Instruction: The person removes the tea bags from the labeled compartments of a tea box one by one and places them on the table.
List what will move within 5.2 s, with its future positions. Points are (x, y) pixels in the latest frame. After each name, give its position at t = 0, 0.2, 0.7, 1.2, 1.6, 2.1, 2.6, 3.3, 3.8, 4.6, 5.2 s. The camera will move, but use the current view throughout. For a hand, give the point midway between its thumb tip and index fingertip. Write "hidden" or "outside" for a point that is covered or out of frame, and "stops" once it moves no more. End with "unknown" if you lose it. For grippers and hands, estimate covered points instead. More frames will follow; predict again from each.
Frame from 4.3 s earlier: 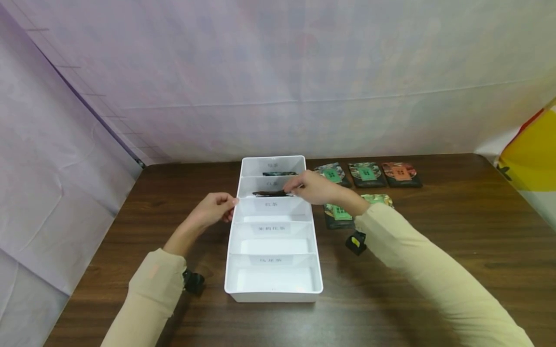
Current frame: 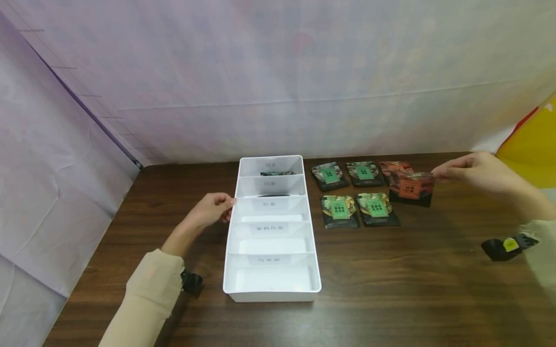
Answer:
red tea bag packet: (411, 189) (418, 192) (431, 200) (426, 203) (423, 204) (417, 204) (414, 205) stops
right hand: (437, 169) (443, 173) (460, 180) unknown

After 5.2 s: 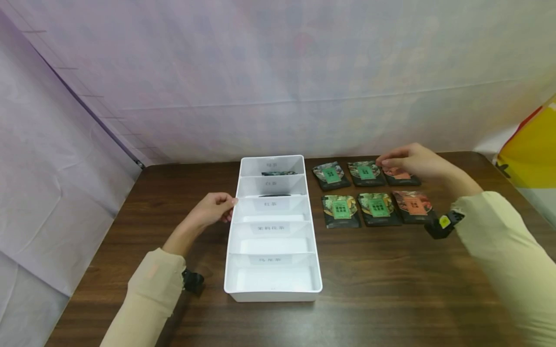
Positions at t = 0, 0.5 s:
right hand: (383, 161) (358, 160)

